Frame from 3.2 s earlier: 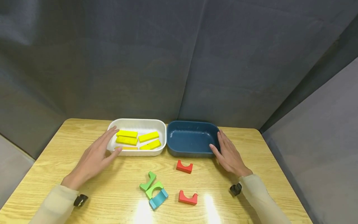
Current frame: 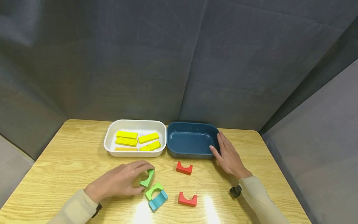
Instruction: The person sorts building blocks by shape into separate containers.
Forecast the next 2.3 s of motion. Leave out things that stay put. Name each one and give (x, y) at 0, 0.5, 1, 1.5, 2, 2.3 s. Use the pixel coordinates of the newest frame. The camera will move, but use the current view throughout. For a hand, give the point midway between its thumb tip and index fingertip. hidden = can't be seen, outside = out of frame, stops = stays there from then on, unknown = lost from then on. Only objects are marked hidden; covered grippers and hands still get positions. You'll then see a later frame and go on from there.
green arch block: (148, 179) (158, 166) (167, 150) (178, 141) (181, 136) (181, 133)
left hand: (155, 177) (165, 164) (173, 149) (184, 140) (187, 135) (187, 133)

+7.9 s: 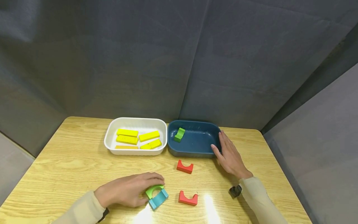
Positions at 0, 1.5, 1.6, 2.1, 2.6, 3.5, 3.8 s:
light green arch block: (154, 189) (153, 175) (154, 174) (159, 167) (168, 156) (180, 142) (182, 139)
left hand: (162, 189) (164, 174) (165, 172) (170, 165) (178, 155) (189, 141) (191, 139)

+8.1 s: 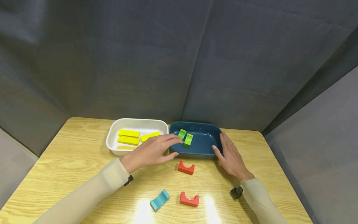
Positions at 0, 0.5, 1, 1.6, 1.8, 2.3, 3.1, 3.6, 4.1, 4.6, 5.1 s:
teal arch block: (160, 200) (160, 200) (160, 200) (160, 200) (160, 200) (160, 200) (160, 201) (160, 201) (160, 199) (161, 192) (164, 182)
left hand: (185, 149) (178, 156) (174, 167) (171, 188) (170, 192) (168, 196) (169, 197) (169, 199) (169, 196) (170, 190) (172, 181)

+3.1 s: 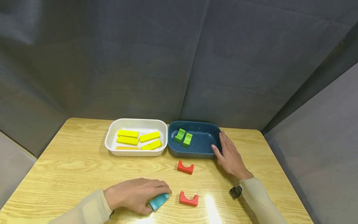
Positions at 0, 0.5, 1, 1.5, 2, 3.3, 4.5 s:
teal arch block: (159, 201) (159, 201) (159, 199) (160, 192) (163, 182) (182, 159) (199, 141)
left hand: (168, 197) (168, 199) (168, 196) (169, 190) (171, 181) (190, 158) (206, 140)

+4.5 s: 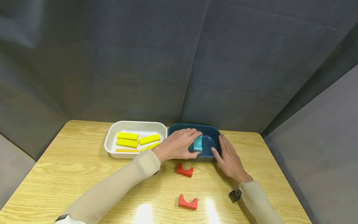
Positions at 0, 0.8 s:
teal arch block: (198, 143) (203, 138)
left hand: (205, 142) (210, 137)

